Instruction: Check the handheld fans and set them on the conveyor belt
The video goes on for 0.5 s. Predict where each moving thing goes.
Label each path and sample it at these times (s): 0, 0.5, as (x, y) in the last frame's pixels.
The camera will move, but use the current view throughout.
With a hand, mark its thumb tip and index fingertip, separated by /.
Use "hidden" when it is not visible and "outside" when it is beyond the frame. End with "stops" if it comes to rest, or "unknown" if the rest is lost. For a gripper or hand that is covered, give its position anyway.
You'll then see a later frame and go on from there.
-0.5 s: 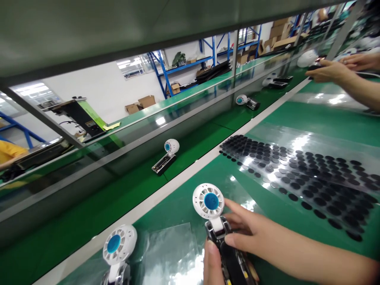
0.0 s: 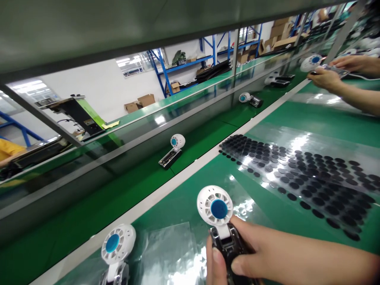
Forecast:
right hand: (242, 267)/(216, 239) (237, 243)/(215, 223)

